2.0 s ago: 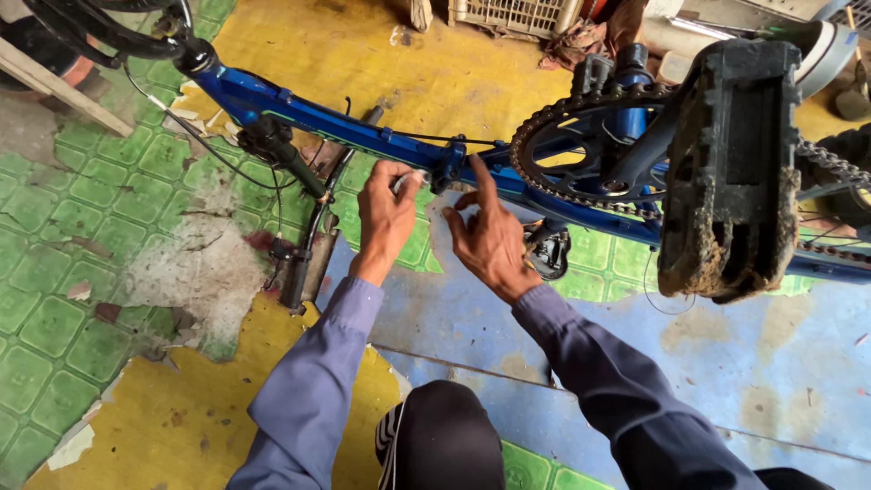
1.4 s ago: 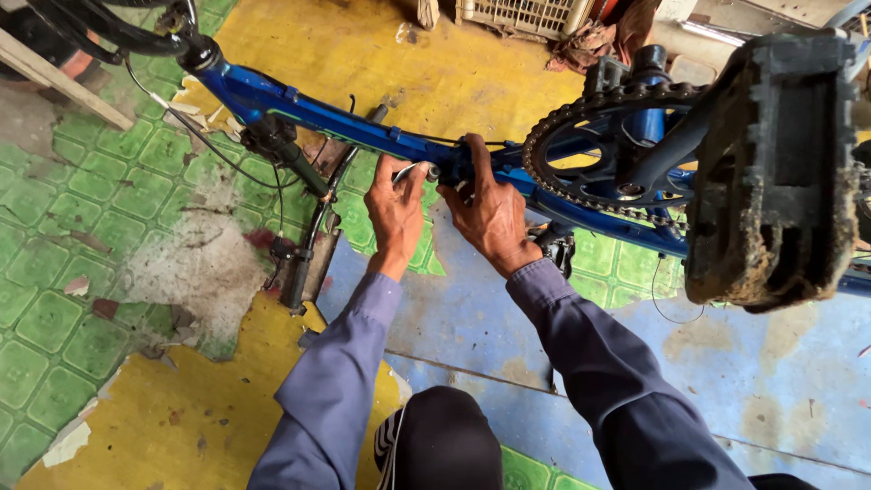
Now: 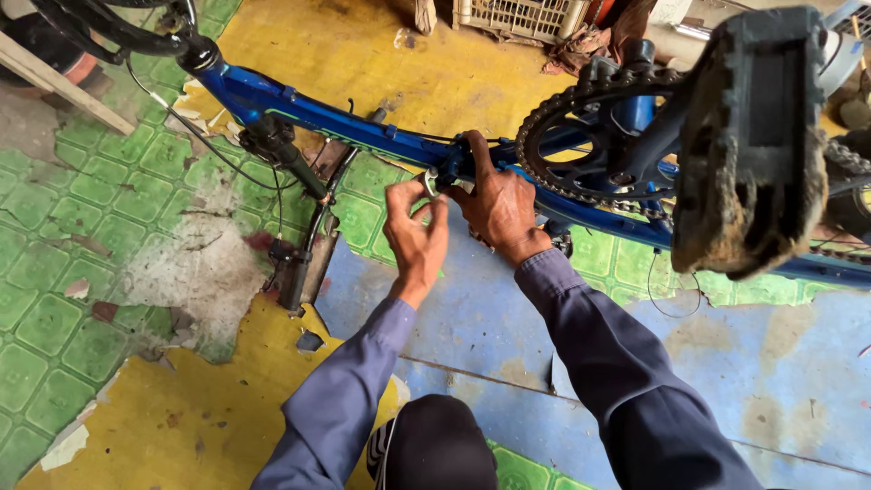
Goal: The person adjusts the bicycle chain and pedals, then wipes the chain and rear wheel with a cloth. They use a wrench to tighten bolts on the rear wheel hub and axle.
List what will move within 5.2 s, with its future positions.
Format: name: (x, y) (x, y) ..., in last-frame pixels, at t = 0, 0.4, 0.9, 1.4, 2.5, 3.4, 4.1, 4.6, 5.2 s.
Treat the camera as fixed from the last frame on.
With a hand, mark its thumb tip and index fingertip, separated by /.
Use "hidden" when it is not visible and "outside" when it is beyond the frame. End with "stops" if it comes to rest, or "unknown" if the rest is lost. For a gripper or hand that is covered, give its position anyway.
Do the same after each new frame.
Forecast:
silver quick-release latch lever: (429, 185) (437, 205) (452, 208) stops
left hand: (440, 197)/(422, 186) (443, 220)/(432, 201) (462, 218)/(447, 207) (461, 218)/(447, 202) (461, 220)/(445, 190) stops
right hand: (447, 188)/(472, 132) (453, 194)/(472, 127) (464, 204)/(466, 186) (463, 203)/(459, 193) (464, 196)/(456, 193) (465, 195)/(456, 192) (465, 195)/(462, 191) (469, 198)/(461, 192) (469, 203)/(458, 193)

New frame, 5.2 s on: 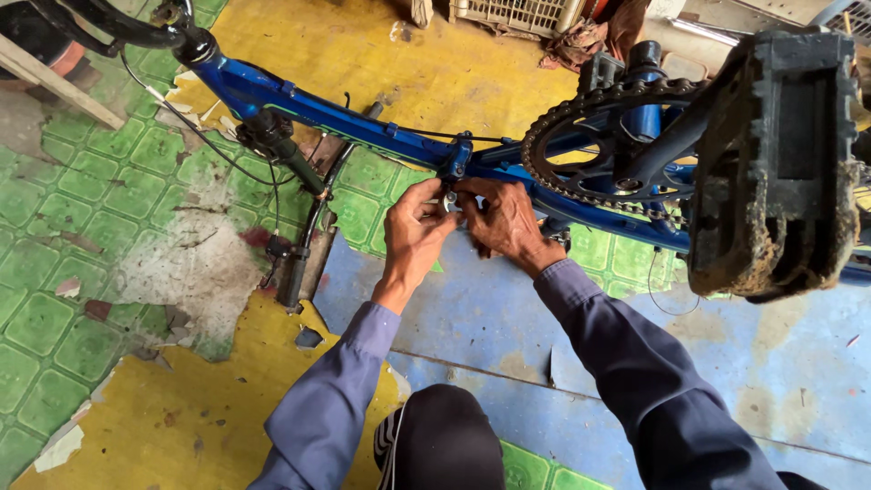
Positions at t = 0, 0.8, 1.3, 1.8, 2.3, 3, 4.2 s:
silver quick-release latch lever: (449, 203) (447, 202) (449, 201) (435, 196) (411, 162) (409, 168) (434, 215)
left hand: (457, 216)/(442, 180) (457, 216)/(444, 184) (454, 216)/(445, 187) (436, 198)/(428, 193) (418, 163)/(409, 158) (417, 170)/(401, 175) (433, 200)/(434, 210)
right hand: (468, 199)/(457, 189) (461, 188)/(456, 197) (461, 186)/(460, 193) (458, 193)/(456, 195) (465, 201)/(485, 144) (456, 182)/(486, 124) (465, 182)/(478, 125)

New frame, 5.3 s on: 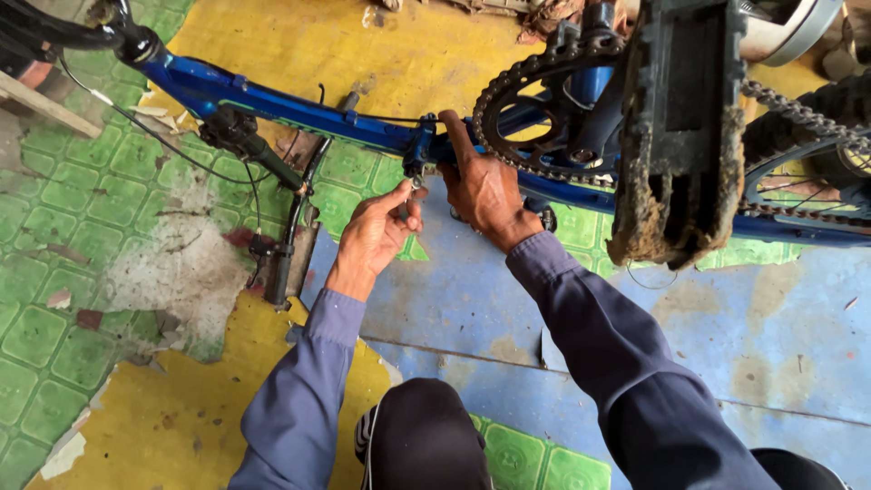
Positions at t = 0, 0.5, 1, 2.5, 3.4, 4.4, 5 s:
blue folding bicycle: (468, 150) (466, 149) (459, 149) (457, 150) (455, 149) (458, 148) (451, 155)
silver quick-release latch lever: (408, 200) (399, 177) (381, 168) (360, 153) (355, 147) (356, 146) (343, 146)
left hand: (406, 183)/(421, 193) (395, 173)/(381, 192) (386, 167)/(389, 179) (378, 146)/(381, 157) (379, 143)/(380, 153) (379, 142)/(382, 153) (361, 140)/(367, 151)
right hand: (444, 167)/(449, 108) (444, 166)/(448, 107) (439, 165)/(445, 106) (435, 164)/(440, 103) (431, 162)/(438, 104) (427, 157)/(439, 99) (421, 221)/(422, 187)

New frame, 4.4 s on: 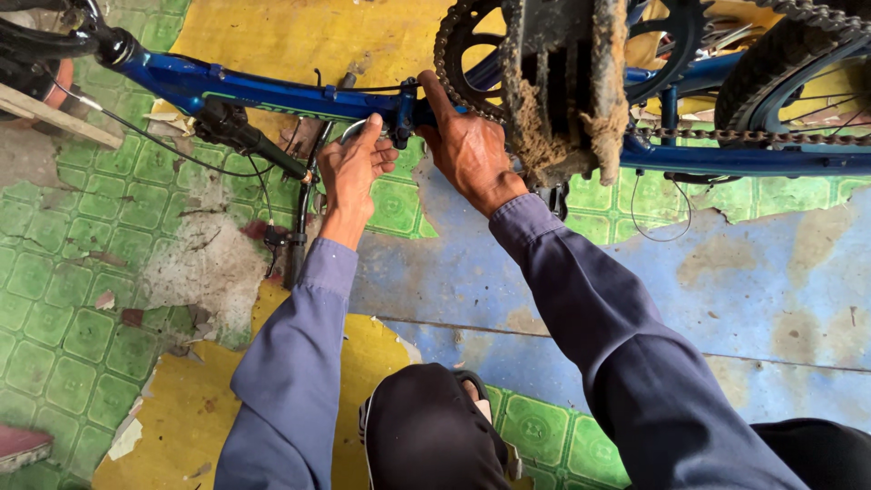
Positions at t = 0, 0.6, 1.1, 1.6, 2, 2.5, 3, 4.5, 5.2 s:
blue folding bicycle: (456, 117) (452, 126) (446, 132) (447, 134) (447, 132) (452, 131) (449, 136) (461, 120) (456, 114)
silver quick-release latch lever: (354, 128) (343, 128) (339, 130) (336, 132) (333, 134) (343, 129) hidden hidden (386, 136)
left hand: (376, 121)/(381, 132) (359, 121)/(366, 132) (317, 118)/(339, 113) (318, 123)/(338, 119) (348, 123)/(350, 136) (366, 119)/(371, 135) (334, 120)/(352, 131) (350, 118)/(347, 117) (400, 149)/(395, 153)
right hand: (423, 130)/(429, 67) (427, 197)/(425, 163) (401, 197)/(402, 169) (399, 205)/(398, 180) (397, 183)/(389, 182) (400, 193)/(388, 193) (405, 185)/(397, 188) (539, 154)/(549, 142) (544, 152)/(543, 140)

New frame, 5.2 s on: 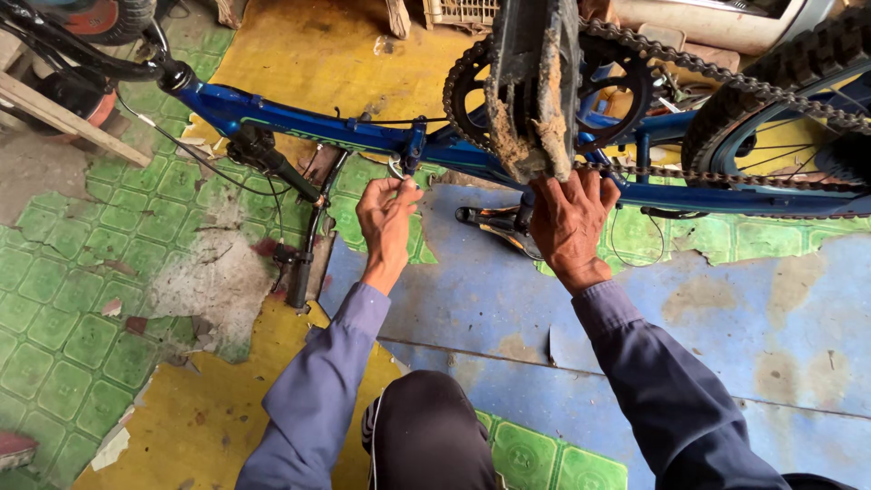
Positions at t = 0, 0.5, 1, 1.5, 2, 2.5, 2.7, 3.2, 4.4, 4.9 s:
left hand: (407, 182)/(402, 186) (400, 188)/(351, 139) (394, 195)/(380, 124) (378, 189)/(375, 121) (382, 191)/(381, 129) (408, 198)/(387, 126) (405, 195)/(389, 127) (402, 196)/(383, 138) (412, 185)/(390, 129) (417, 187)/(397, 130)
right hand: (538, 190)/(537, 180) (536, 206)/(539, 185) (529, 203)/(528, 191) (526, 206)/(523, 189) (526, 211)/(527, 193) (529, 201)/(529, 182) (528, 203)/(528, 182) (527, 200)/(525, 186) (522, 215)/(526, 173) (587, 218)/(600, 205)

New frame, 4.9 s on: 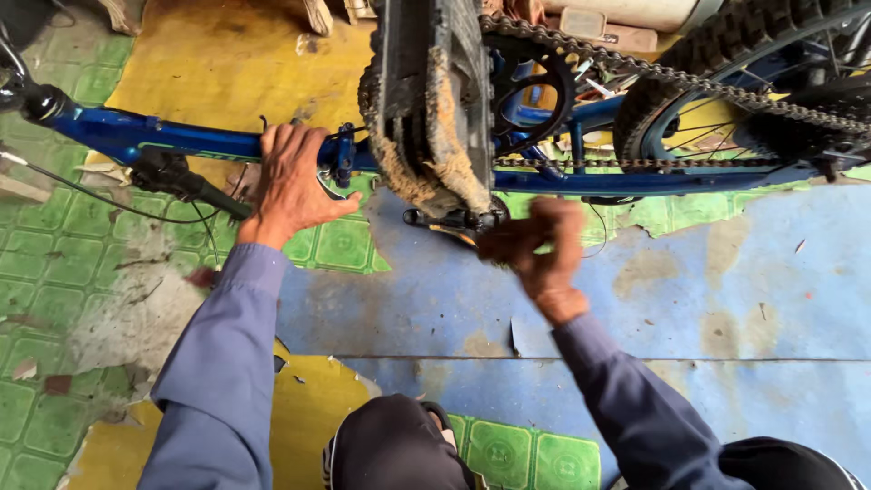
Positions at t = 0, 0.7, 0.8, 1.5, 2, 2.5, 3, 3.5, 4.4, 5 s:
blue folding bicycle: (392, 161) (403, 156) (406, 153) (405, 153) (395, 155) (404, 158) (418, 154) (410, 168) (403, 170) (409, 165)
dirty brown cloth: (508, 244) (596, 237) (604, 230) (600, 241) (501, 311) (519, 224) (537, 211) (529, 239) hidden hidden
left hand: (358, 194)/(327, 135) (366, 196)/(337, 133) (368, 196)/(338, 132) (373, 196)/(340, 130) (367, 199)/(331, 130) (347, 198)/(335, 129) (388, 219)/(346, 114) (392, 223)/(347, 132) (377, 203)/(343, 143) (365, 200)/(342, 132)
right hand: (531, 209)/(542, 195) (674, 208)/(654, 191) (696, 194)/(656, 172) (706, 197)/(673, 209) (537, 272)/(530, 271) (552, 190)/(528, 191) (598, 167)/(568, 163) (579, 202)/(550, 195) (575, 214)/(550, 189) (377, 200)/(420, 153)

